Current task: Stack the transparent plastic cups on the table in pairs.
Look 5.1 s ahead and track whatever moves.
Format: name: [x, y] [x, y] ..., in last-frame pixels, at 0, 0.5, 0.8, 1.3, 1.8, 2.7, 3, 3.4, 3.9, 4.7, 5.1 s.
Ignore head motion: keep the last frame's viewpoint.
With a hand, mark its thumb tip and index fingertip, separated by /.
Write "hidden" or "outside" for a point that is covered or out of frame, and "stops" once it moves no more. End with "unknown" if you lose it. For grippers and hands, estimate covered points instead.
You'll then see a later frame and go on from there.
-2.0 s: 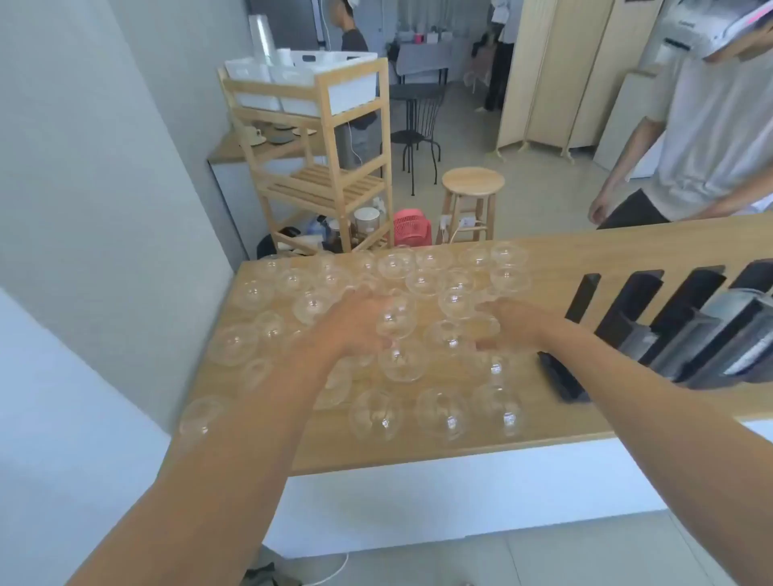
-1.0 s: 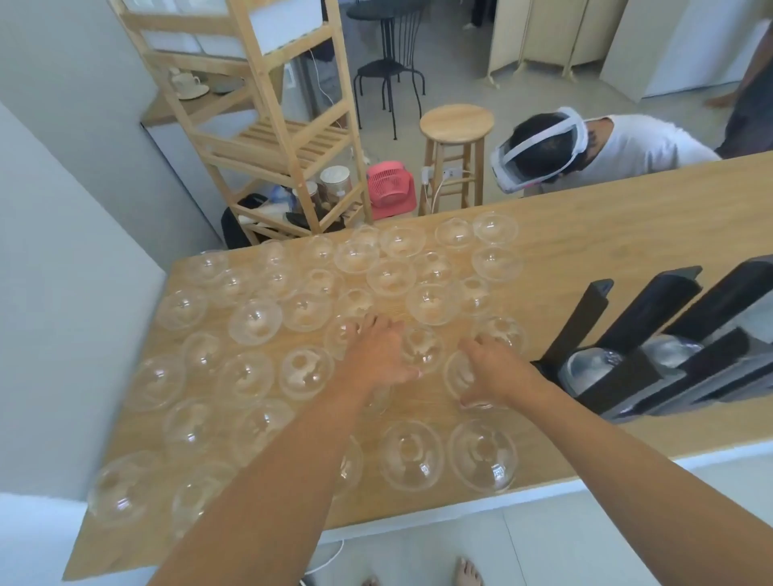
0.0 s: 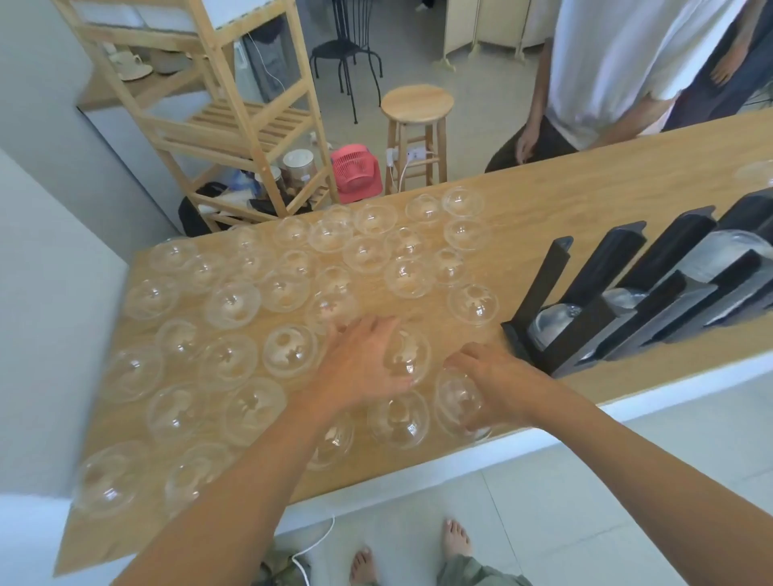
clear plastic dome cup: [403, 355] [406, 412] [405, 415] [400, 415] [400, 415] [400, 415] [400, 415] [400, 415] hidden hidden hidden
clear plastic dome cup: [347, 360] [347, 360] [347, 360] [347, 360] [329, 330] [276, 343] [272, 336] [362, 379] [394, 410] [385, 408] [380, 403]
clear plastic dome cup: [332, 312] [332, 312] [332, 312] [332, 312] [330, 308] [326, 301] [330, 296] [406, 308] [463, 368] [458, 388] [443, 381]
left hand: [415, 377]/[400, 315] [411, 437]/[406, 376] [416, 439]/[406, 375] [323, 372]/[382, 330] [343, 369]/[349, 300] [282, 356]/[266, 299] [292, 357]/[268, 305] [389, 405]/[359, 347] [424, 436]/[389, 387] [403, 425]/[373, 393] [394, 421]/[369, 381]
right hand: [459, 421]/[440, 362] [465, 438]/[444, 376] [461, 432]/[442, 371] [430, 361]/[420, 323] [397, 334]/[387, 301] [352, 327]/[298, 308] [346, 328]/[302, 291] [389, 339]/[411, 284] [445, 398]/[456, 338] [451, 423]/[455, 363] [437, 415]/[442, 356]

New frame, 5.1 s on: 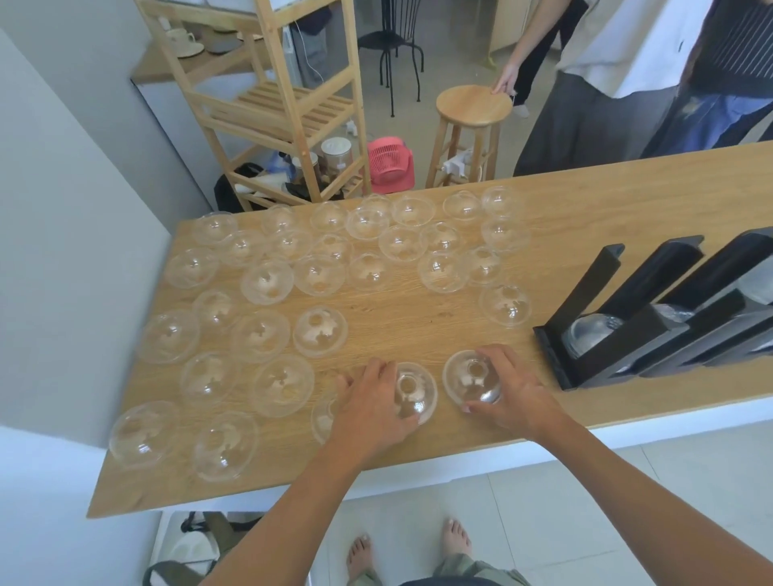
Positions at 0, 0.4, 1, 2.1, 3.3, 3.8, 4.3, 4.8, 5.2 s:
clear plastic dome cup: [336, 417] [336, 417] [344, 420] [396, 372] [405, 391] stops
clear plastic dome cup: [320, 331] [320, 331] [320, 331] [441, 313] [474, 376] stops
clear plastic dome cup: [505, 303] [505, 303] [505, 303] [505, 303] [505, 303] [494, 300] [483, 313] stops
left hand: [420, 411]/[398, 370] [348, 427]/[338, 349] [352, 448]/[341, 381] [403, 398]/[392, 337] [419, 404]/[389, 333] [346, 375]/[321, 331] [397, 315]/[419, 258] [439, 289]/[462, 253] [460, 285]/[467, 236]
right hand: [462, 411]/[472, 354] [444, 390]/[451, 332] [333, 356]/[331, 301] [435, 338]/[436, 283] [475, 336]/[489, 297] [478, 319]/[496, 282] [470, 333]/[480, 291] [472, 329]/[482, 287] [470, 326]/[485, 281]

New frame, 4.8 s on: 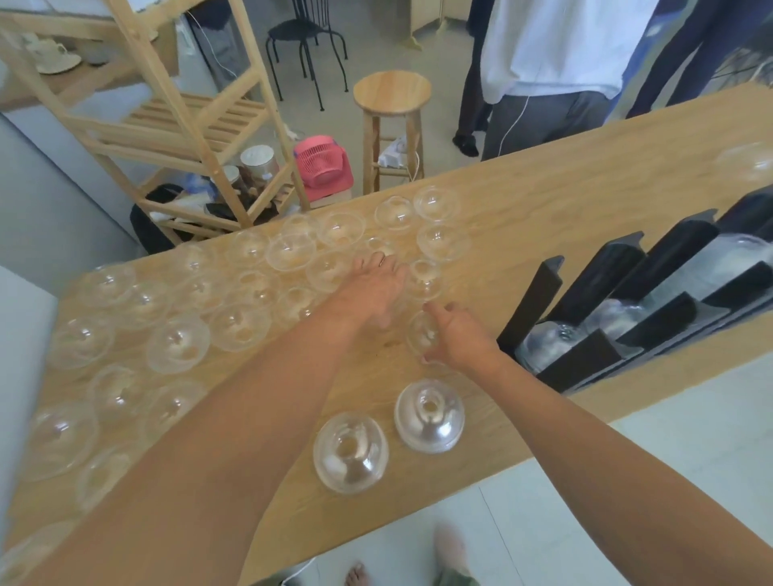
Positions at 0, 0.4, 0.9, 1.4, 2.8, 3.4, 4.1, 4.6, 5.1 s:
clear plastic dome cup: [431, 335] [428, 332] [420, 402] [419, 414] stops
clear plastic dome cup: [384, 302] [381, 287] [327, 418] [343, 448] [342, 456] stops
clear plastic dome cup: [173, 411] [173, 411] [173, 411] [173, 411] [173, 411] [174, 412] [171, 413] [128, 421] [121, 420]
clear plastic dome cup: [181, 495] [181, 495] [181, 495] [181, 495] [181, 495] [177, 498] [199, 466] [204, 477] [215, 465]
left hand: [379, 318]/[398, 274] [397, 317]/[398, 259] [356, 456]/[311, 387] [365, 486]/[325, 423] [150, 506]/[104, 454] [140, 452]/[184, 376] [157, 441]/[196, 373] [139, 458]/[140, 373] [140, 452]/[127, 370]
right hand: [421, 357]/[426, 306] [418, 357]/[428, 301] [421, 439]/[404, 369] [422, 448]/[401, 378] [244, 484]/[223, 406] [214, 507]/[130, 492] [231, 476]/[214, 428] [203, 507]/[148, 452] [219, 498]/[154, 474]

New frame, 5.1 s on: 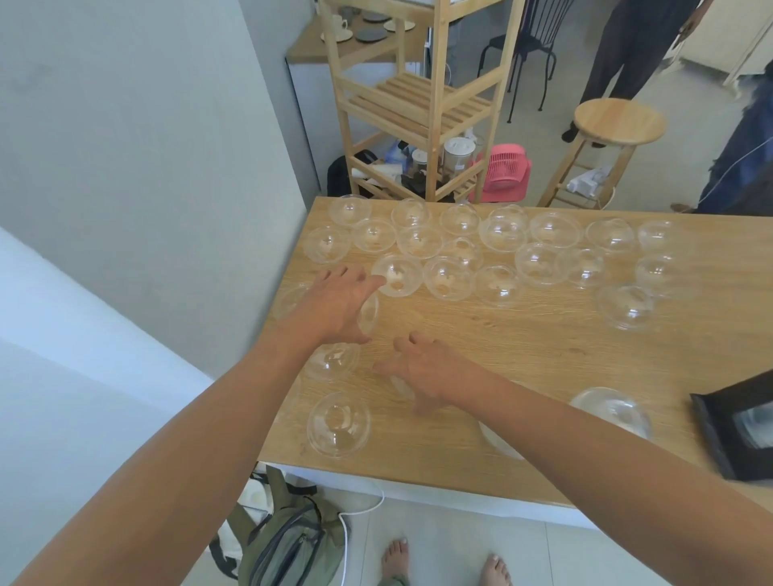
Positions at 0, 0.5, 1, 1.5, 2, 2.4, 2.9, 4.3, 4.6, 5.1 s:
clear plastic dome cup: [354, 312] [367, 314] [440, 331] [512, 384] [531, 419] [535, 412] [539, 407] [520, 392] stops
clear plastic dome cup: [417, 377] [442, 376] [545, 297] [636, 362] [654, 421] [660, 449] [620, 419] [611, 415] stops
clear plastic dome cup: [332, 356] [332, 356] [332, 356] [332, 356] [332, 356] [332, 356] [332, 356] [332, 356] [328, 352] [346, 347]
left hand: [372, 340]/[384, 276] [388, 340]/[388, 284] [464, 343]/[439, 290] [540, 411]/[509, 355] [548, 454]/[518, 395] [546, 441]/[530, 381] [559, 444]/[545, 379] [330, 426]/[316, 369] [340, 456]/[329, 383] [351, 444]/[331, 399]
right hand: [411, 404]/[370, 361] [462, 412]/[411, 361] [514, 330]/[525, 264] [613, 384]/[643, 335] [623, 435]/[654, 381] [635, 470]/[662, 414] [605, 457]/[625, 412] [386, 383]/[376, 334] [341, 377]/[326, 323] [341, 376]/[330, 322]

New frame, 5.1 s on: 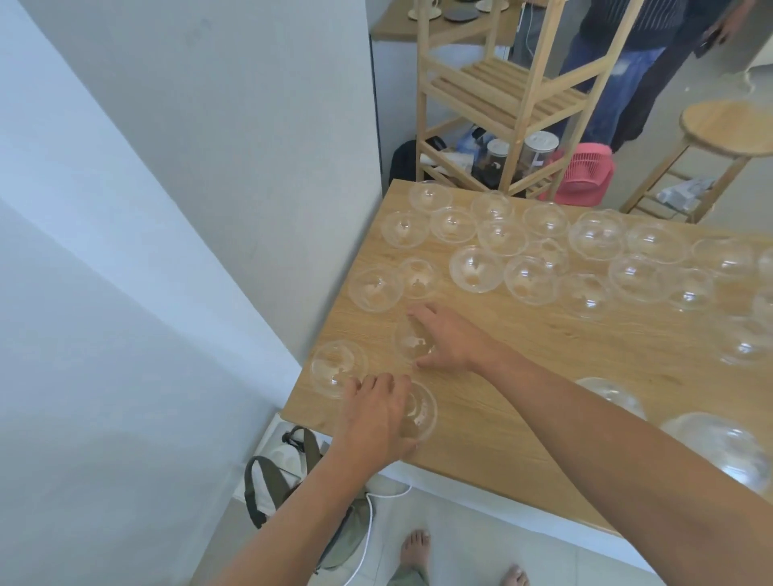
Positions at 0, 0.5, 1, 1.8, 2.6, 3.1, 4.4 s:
clear plastic dome cup: [408, 411] [452, 387] [610, 394] [616, 423] [609, 423] stops
clear plastic dome cup: [418, 336] [557, 312] [738, 413] [733, 456] [753, 459] stops
left hand: [419, 435]/[402, 386] [467, 415]/[456, 351] [630, 433]/[619, 349] [634, 469]/[646, 389] [587, 427]/[582, 327] [361, 404]/[362, 319] [346, 383]/[362, 335]
right hand: [412, 365]/[406, 309] [548, 341]/[563, 275] [724, 446]/[738, 375] [717, 485]/[722, 405] [715, 460]/[741, 354] [498, 371]/[492, 307] [385, 315]/[338, 275]

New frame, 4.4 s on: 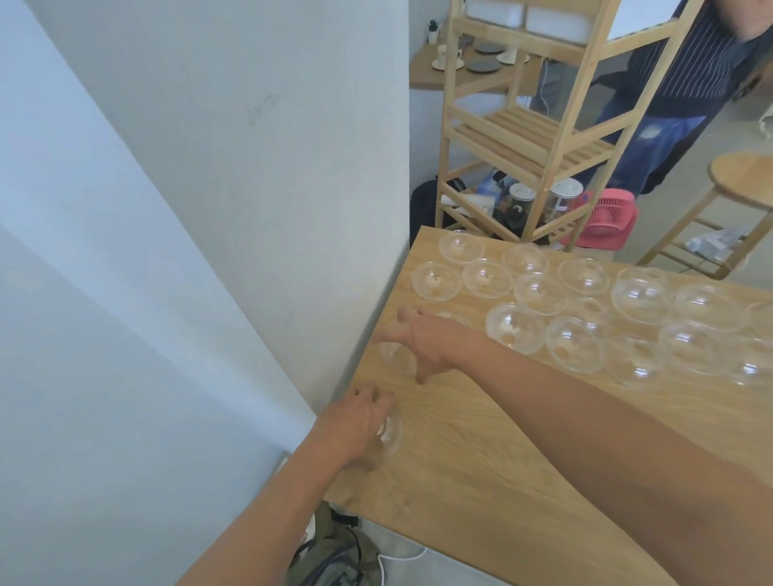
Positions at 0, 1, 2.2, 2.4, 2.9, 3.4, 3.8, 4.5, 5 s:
clear plastic dome cup: [377, 431] [665, 464] [667, 501] [626, 482] [575, 466] stops
clear plastic dome cup: [402, 350] outside outside [742, 524] [704, 505] [698, 513] stops
clear plastic dome cup: [451, 335] [451, 335] [451, 335] [451, 335] [451, 335] [451, 335] [455, 337] [444, 351] [450, 353]
clear plastic dome cup: [516, 329] [516, 329] [516, 329] [516, 329] [516, 329] [516, 329] [511, 332] [512, 345] [527, 371]
left hand: [375, 455]/[393, 399] [707, 533]/[697, 426] [734, 585]/[702, 462] [682, 555]/[657, 443] [626, 548]/[582, 401] [473, 373]/[447, 313] [465, 369]/[470, 300] [443, 360]/[463, 327] [455, 373]/[464, 325]
right hand: [420, 379]/[371, 333] outside outside [766, 577]/outside [719, 549]/[746, 457] [608, 411]/[614, 358] [524, 365]/[501, 300] [522, 379]/[492, 320] [542, 334]/[530, 334]

